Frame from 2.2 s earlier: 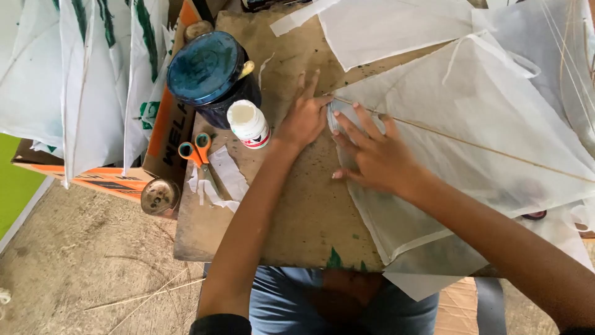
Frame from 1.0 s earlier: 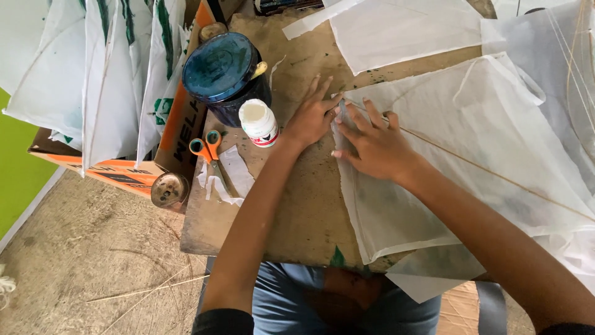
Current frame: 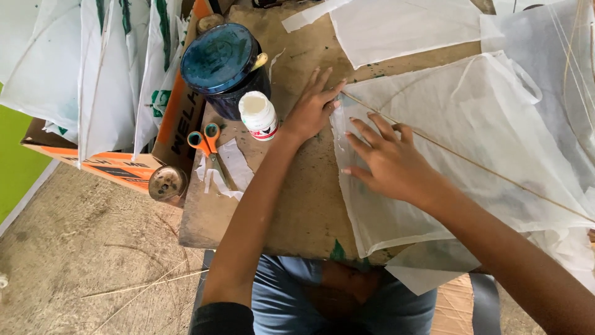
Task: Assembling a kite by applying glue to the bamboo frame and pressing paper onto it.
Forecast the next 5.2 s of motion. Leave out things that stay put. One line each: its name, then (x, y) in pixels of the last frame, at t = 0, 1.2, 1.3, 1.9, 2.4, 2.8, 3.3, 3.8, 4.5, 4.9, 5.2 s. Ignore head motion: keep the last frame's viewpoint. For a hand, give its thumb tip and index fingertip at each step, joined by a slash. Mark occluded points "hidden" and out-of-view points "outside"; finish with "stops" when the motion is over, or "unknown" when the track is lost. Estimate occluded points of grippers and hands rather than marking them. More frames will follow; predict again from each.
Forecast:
white paper kite with bamboo frame: (457, 154) (455, 153) (454, 149) (458, 141) (461, 149) (455, 149) (446, 142) (437, 135) stops
white glue bottle with red label: (258, 116) (258, 116) (258, 116) (258, 116) (258, 116) (258, 116) (258, 116) (258, 116) (284, 126) (296, 133) (298, 138)
left hand: (337, 102)/(347, 82) (336, 91)/(341, 88) (338, 92)/(342, 87) (342, 99)/(340, 89) (342, 93)/(338, 90) (334, 87)/(334, 74) (307, 83)/(312, 74) (204, 114)/(210, 100) (257, 100)/(281, 97) (288, 124)/(295, 104) (293, 132)/(299, 111)
right hand: (347, 171)/(350, 139) (338, 170)/(341, 153) (343, 171)/(343, 149) (353, 162)/(346, 140) (364, 196)/(353, 181) (364, 182)/(359, 136) (368, 124)/(362, 99) (268, 128)/(252, 103) (282, 160)/(278, 142) (307, 177)/(296, 146) (306, 180)/(306, 162)

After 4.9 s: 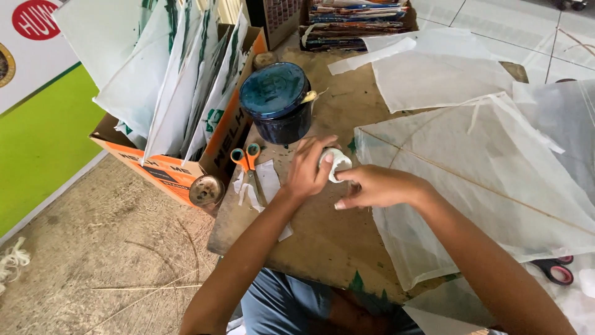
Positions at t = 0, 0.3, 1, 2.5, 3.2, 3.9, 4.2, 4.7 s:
white glue bottle with red label: (332, 164) (333, 168) (332, 167) (327, 163) (318, 155) (313, 153) stops
left hand: (329, 154)/(337, 138) (333, 163)/(340, 144) (329, 161)/(335, 144) (318, 153)/(330, 139) (331, 180)/(332, 153) (369, 177)/(381, 166) (373, 191)/(389, 176) (385, 197)/(391, 180)
right hand: (339, 205)/(330, 175) (337, 208)/(337, 192) (342, 201)/(331, 183) (344, 203)/(335, 177) (403, 184)/(399, 161) (417, 202)/(411, 177) (400, 246)/(396, 216) (399, 267)/(412, 253)

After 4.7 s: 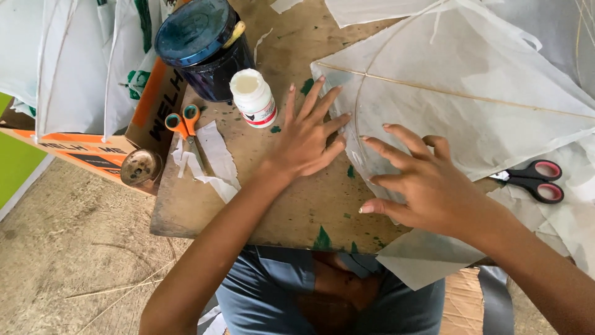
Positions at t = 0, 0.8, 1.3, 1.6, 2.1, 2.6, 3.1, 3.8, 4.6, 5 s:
white paper kite with bamboo frame: (444, 96) (450, 94) (449, 95) (455, 97) (451, 94) (460, 101) (463, 106) (460, 106) (468, 115) (468, 105)
left hand: (345, 137)/(350, 118) (343, 129)/(343, 117) (367, 129)/(343, 117) (364, 121)/(357, 108) (369, 145)/(363, 125) (368, 145)/(364, 122) (369, 142)/(368, 122) (369, 144)/(367, 120) (369, 144)/(366, 125) (366, 116)/(364, 110)
right hand: (365, 212)/(381, 195) (371, 240)/(370, 184) (401, 237)/(388, 195) (378, 220)/(371, 171) (375, 246)/(376, 188) (407, 279)/(396, 219) (406, 251)/(396, 200) (395, 259)/(385, 209) (386, 253)/(377, 213) (402, 201)/(390, 175)

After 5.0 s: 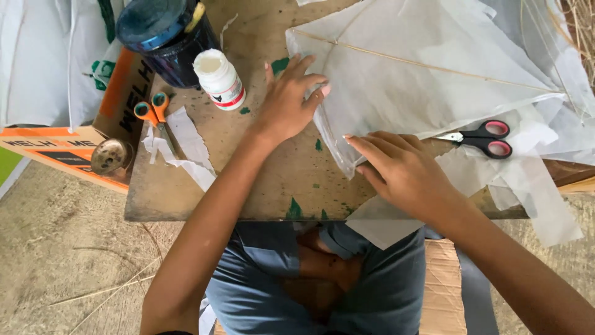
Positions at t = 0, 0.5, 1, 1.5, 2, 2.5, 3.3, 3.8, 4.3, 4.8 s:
white paper kite with bamboo frame: (409, 63) (418, 54) (415, 52) (412, 46) (414, 38) (405, 43) (361, 35) (367, 26) stops
left hand: (327, 88)/(327, 85) (323, 118)/(349, 103) (317, 120)/(338, 104) (312, 120)/(328, 103) (315, 98)/(339, 81) (328, 80)/(335, 84) (321, 90)/(349, 92) (380, 112)/(390, 102) (375, 103)/(390, 81) (379, 103)/(390, 74)
right hand: (364, 165)/(350, 140) (379, 151)/(373, 115) (375, 139)/(370, 96) (367, 148)/(340, 133) (388, 139)/(372, 120) (412, 134)/(396, 101) (455, 141)/(425, 61) (429, 119)/(435, 68) (431, 110)/(433, 71) (420, 104)/(426, 69)

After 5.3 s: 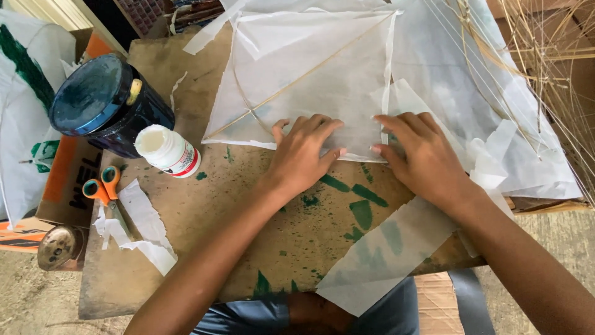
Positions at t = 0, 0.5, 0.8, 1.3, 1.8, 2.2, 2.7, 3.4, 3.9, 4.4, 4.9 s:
white paper kite with bamboo frame: (311, 79) (311, 80) (311, 80) (308, 80) (300, 83) (302, 83) (299, 90) (306, 83) (306, 80) (307, 80) (303, 87)
left hand: (338, 151)/(342, 124) (317, 147)/(325, 123) (323, 148)/(328, 120) (304, 134)/(314, 116) (320, 187)/(320, 159) (296, 161)/(289, 138) (282, 155)/(283, 142) (299, 144)/(308, 132) (304, 151)/(306, 126) (281, 140)/(287, 115) (245, 153)/(251, 139)
right hand: (379, 146)/(375, 118) (367, 157)/(360, 130) (359, 155)/(352, 123) (368, 151)/(358, 128) (345, 167)/(328, 139) (344, 169)/(331, 135) (345, 160)/(342, 139) (325, 153)/(320, 121) (325, 153)/(323, 119) (329, 151)/(326, 120) (317, 158)/(307, 135)

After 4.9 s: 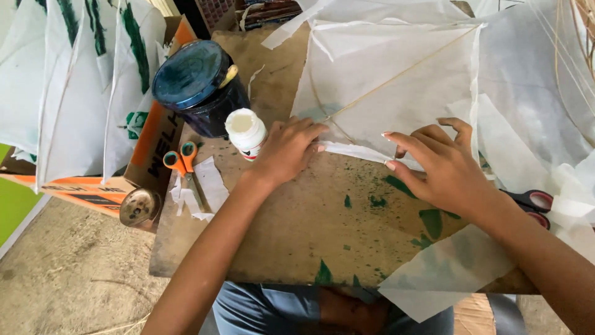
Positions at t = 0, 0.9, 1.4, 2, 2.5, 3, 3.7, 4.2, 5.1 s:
white paper kite with bamboo frame: (390, 90) (384, 100) (384, 104) (382, 98) (382, 100) (384, 99) (386, 99) (391, 102) (395, 105)
left hand: (317, 147)/(324, 134) (335, 170)/(351, 145) (324, 169)/(325, 158) (325, 176)/(332, 157) (331, 177)/(333, 149) (349, 176)/(339, 138) (336, 179)/(321, 127) (325, 150)/(316, 110) (417, 170)/(404, 124)
right hand: (394, 160)/(389, 136) (382, 166)/(382, 137) (397, 164)/(390, 137) (356, 174)/(350, 147) (353, 175)/(350, 140) (352, 174)/(353, 136) (355, 174)/(360, 131) (407, 160)/(398, 119) (476, 153)/(464, 122)

